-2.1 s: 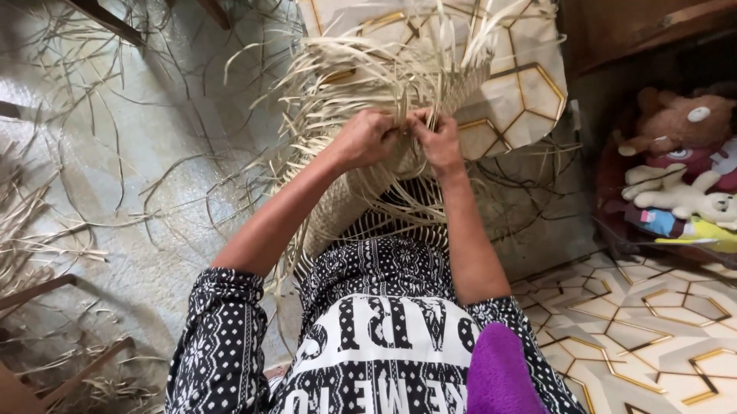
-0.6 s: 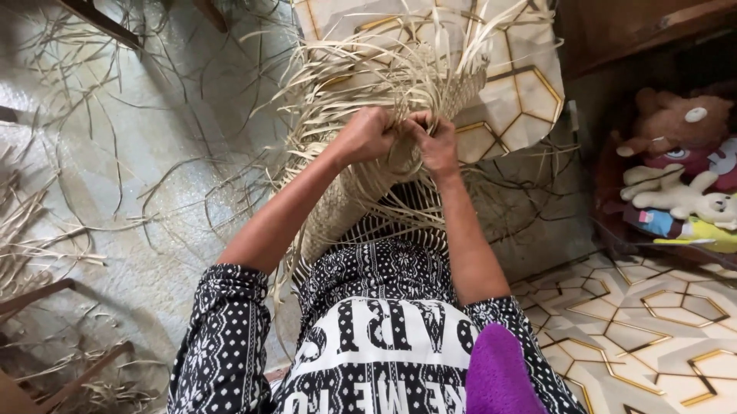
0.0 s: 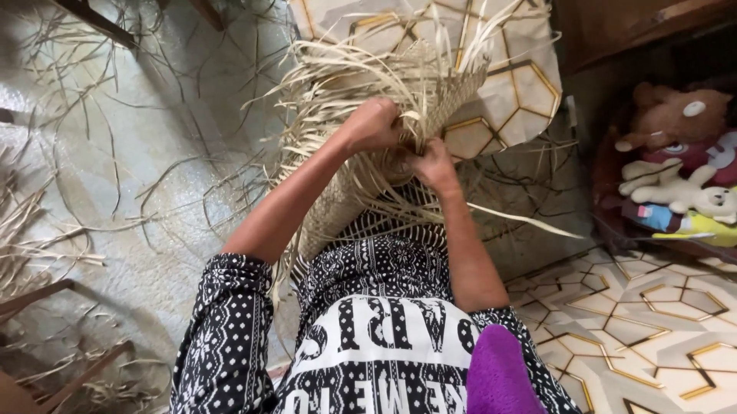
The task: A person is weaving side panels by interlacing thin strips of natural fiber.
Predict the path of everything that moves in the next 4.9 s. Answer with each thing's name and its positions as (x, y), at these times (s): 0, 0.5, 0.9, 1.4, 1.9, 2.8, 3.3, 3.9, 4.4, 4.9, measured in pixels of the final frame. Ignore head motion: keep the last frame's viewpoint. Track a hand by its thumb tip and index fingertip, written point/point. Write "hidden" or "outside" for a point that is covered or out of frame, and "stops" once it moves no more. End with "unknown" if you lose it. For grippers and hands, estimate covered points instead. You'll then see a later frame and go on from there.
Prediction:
left hand: (399, 131)/(388, 132) (398, 134)/(390, 134) (400, 131)/(392, 131) (408, 126)/(397, 128) (417, 138)/(407, 139) (411, 130)/(407, 131) (408, 134)/(410, 133) (417, 133)/(411, 131) (406, 127)/(403, 126) (413, 125)/(409, 123)
right hand: (391, 150)/(396, 155) (429, 101)/(428, 108) (400, 119)/(406, 113) (417, 129)/(423, 143) (434, 111)/(445, 107) (425, 149)/(425, 156) (414, 144)/(417, 158) (432, 113)/(446, 102) (404, 131)/(414, 134) (433, 119)/(433, 128)

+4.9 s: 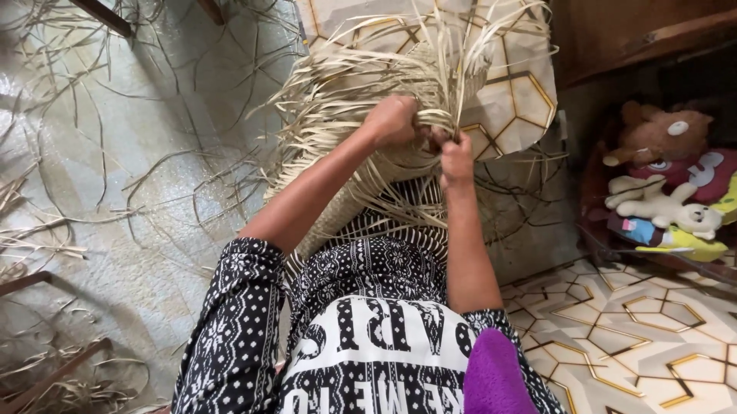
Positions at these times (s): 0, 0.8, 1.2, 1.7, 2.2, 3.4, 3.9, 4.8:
single long fiber strip: hidden hidden hidden hidden hidden hidden (359, 30) (529, 91)
left hand: (412, 131)/(407, 128) (413, 134)/(412, 130) (412, 133)/(410, 132) (411, 114)/(409, 128) (415, 125)/(413, 130) outside/(339, 13) (395, 122)/(392, 110) (470, 188)/(486, 179)
right hand: (433, 125)/(432, 134) (432, 116)/(435, 115) (442, 135)/(453, 117) (574, 188)/(589, 177) (431, 193)/(447, 169) (412, 216)/(417, 183) (380, 202)/(403, 182) (403, 213)/(408, 205)

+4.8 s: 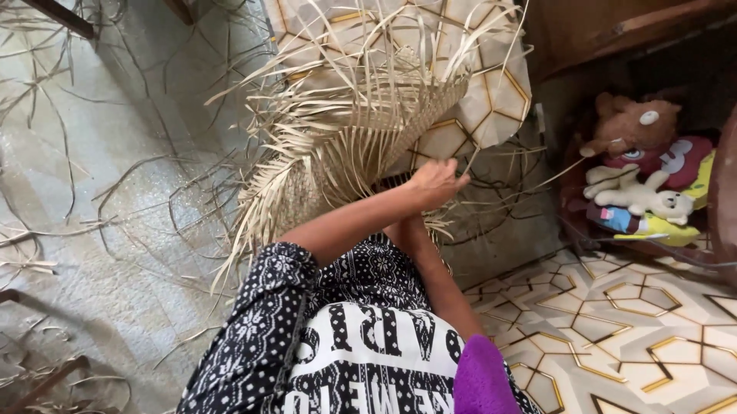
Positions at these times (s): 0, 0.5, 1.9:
single long fiber strip: (499, 86) (500, 81) (436, 128)
left hand: (447, 185)/(462, 175) (484, 159)/(487, 154) (395, 95)/(394, 86)
right hand: (383, 213)/(388, 205) (388, 207)/(390, 207) (467, 153)/(476, 147)

